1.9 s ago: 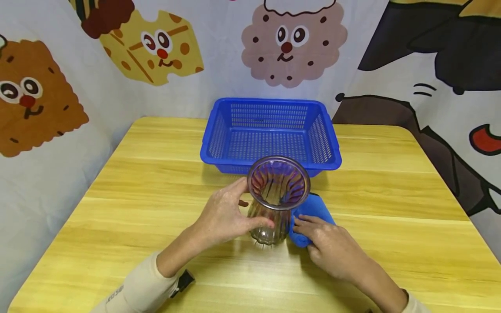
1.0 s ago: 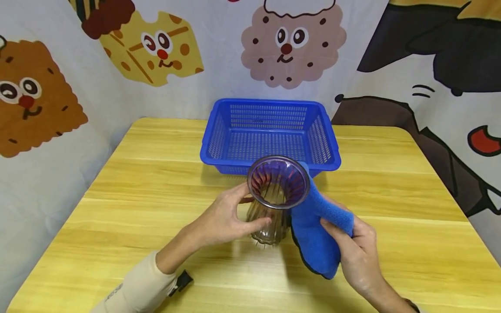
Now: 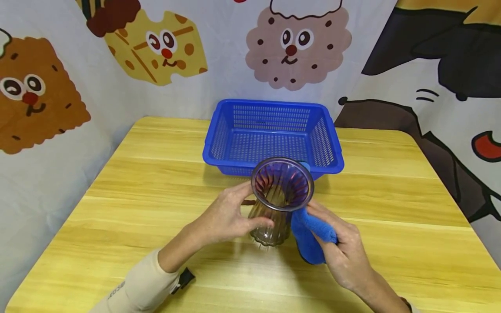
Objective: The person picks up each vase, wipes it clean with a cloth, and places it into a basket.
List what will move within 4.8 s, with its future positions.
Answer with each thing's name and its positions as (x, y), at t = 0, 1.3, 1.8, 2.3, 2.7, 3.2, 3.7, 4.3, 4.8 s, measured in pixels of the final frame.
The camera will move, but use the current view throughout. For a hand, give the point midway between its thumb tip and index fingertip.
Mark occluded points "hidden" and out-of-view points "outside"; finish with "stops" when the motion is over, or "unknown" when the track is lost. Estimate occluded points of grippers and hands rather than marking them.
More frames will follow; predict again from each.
blue cleaning cloth: (310, 230) (309, 235) (309, 235) (309, 235) (310, 236) (311, 222) (313, 216) (324, 239) (319, 232)
right hand: (311, 218) (313, 230) (310, 233) (309, 234) (308, 235) (307, 237) (305, 236) (323, 216) (322, 214)

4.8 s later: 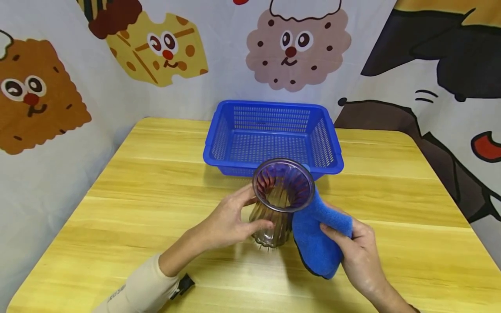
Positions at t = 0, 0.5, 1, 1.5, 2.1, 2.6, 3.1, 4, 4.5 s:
blue cleaning cloth: (318, 232) (312, 230) (313, 232) (312, 233) (311, 234) (309, 234) (309, 235) (311, 218) (313, 216)
right hand: (321, 215) (313, 217) (316, 220) (315, 225) (313, 228) (312, 230) (311, 233) (306, 235) (305, 235)

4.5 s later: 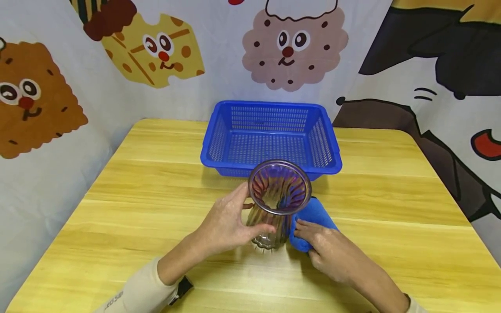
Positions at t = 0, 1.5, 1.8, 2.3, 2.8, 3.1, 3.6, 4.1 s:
purple ribbed glass vase: (275, 205) (276, 199) (275, 199) (275, 197) (275, 196) (275, 195) stops
blue cleaning cloth: (311, 217) (306, 228) (305, 227) stops
left hand: (272, 206) (275, 204) (274, 203) (274, 200) (274, 199) (273, 198) stops
right hand: (303, 236) (306, 213) (305, 214) (307, 215) (304, 217) (305, 215) (306, 219) (305, 224)

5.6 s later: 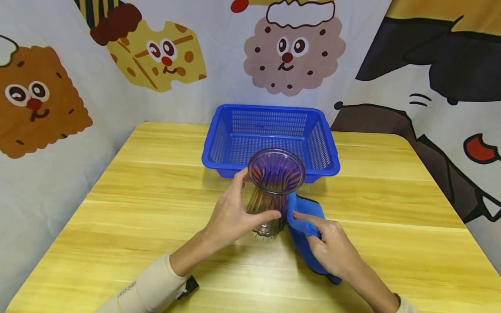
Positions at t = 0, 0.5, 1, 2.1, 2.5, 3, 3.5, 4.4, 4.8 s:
blue cleaning cloth: (305, 228) (305, 218) (298, 219) (297, 224) (298, 225) (298, 227) (299, 228) (302, 214) (303, 214)
right hand: (301, 221) (311, 204) (300, 211) (300, 220) (302, 223) (301, 225) (300, 228) (297, 229) unknown

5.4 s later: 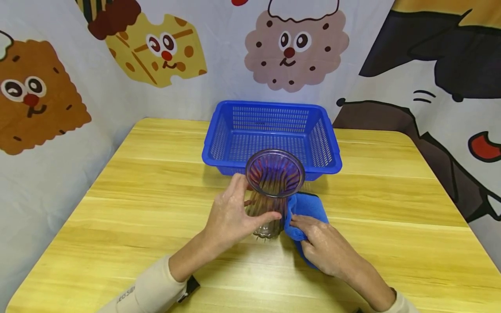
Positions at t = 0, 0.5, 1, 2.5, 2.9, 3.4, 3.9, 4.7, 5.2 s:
blue cleaning cloth: (306, 212) (306, 227) (317, 218) (305, 217) (304, 217) (302, 218) (302, 220) (301, 222) (300, 225)
right hand: (298, 230) (300, 222) (322, 201) (302, 206) (302, 207) (301, 210) (303, 213) (301, 219) (299, 223)

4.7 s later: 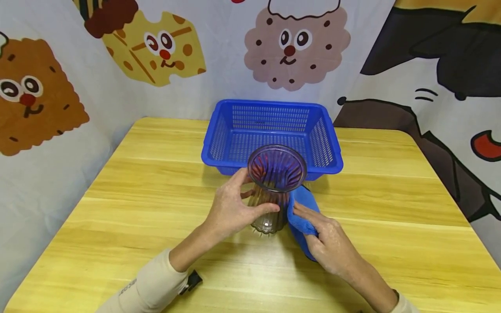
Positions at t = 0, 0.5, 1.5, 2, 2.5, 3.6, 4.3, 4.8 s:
blue cleaning cloth: (301, 223) (301, 226) (304, 225) (312, 222) (304, 219) (302, 224) stops
right hand: (301, 221) (300, 225) (300, 218) (312, 201) (303, 205) (302, 220) (302, 223) (300, 226)

